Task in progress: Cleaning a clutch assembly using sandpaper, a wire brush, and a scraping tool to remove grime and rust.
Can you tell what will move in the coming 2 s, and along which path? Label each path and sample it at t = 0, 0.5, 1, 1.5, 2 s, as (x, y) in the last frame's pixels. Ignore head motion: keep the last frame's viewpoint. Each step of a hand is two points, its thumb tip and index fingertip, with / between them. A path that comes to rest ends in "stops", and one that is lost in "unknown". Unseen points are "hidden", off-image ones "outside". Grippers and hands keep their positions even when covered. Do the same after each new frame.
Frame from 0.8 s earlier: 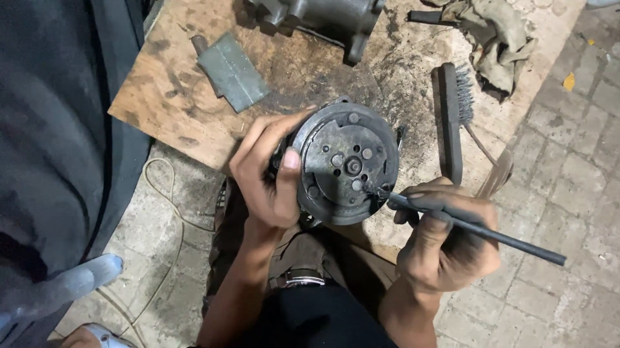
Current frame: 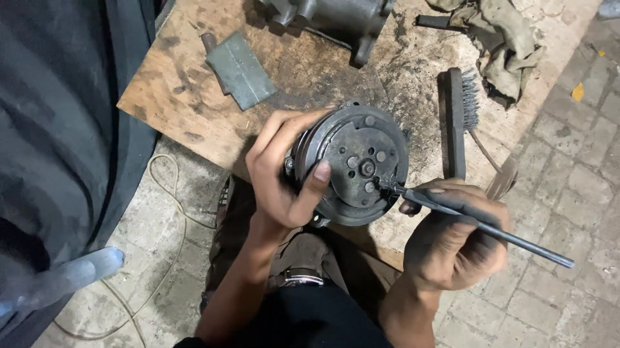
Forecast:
thin long-handled scraping brush: (481, 227) (476, 210) (450, 224) (398, 152) (518, 224)
left hand: (327, 165)/(328, 111) (322, 159)/(324, 109) (314, 159)/(318, 109) (320, 159)/(332, 110) (323, 156)/(330, 111)
right hand: (467, 219)/(446, 200) (442, 192)/(440, 187) (419, 209)/(403, 201) (383, 156)/(369, 116) (512, 236)/(458, 187)

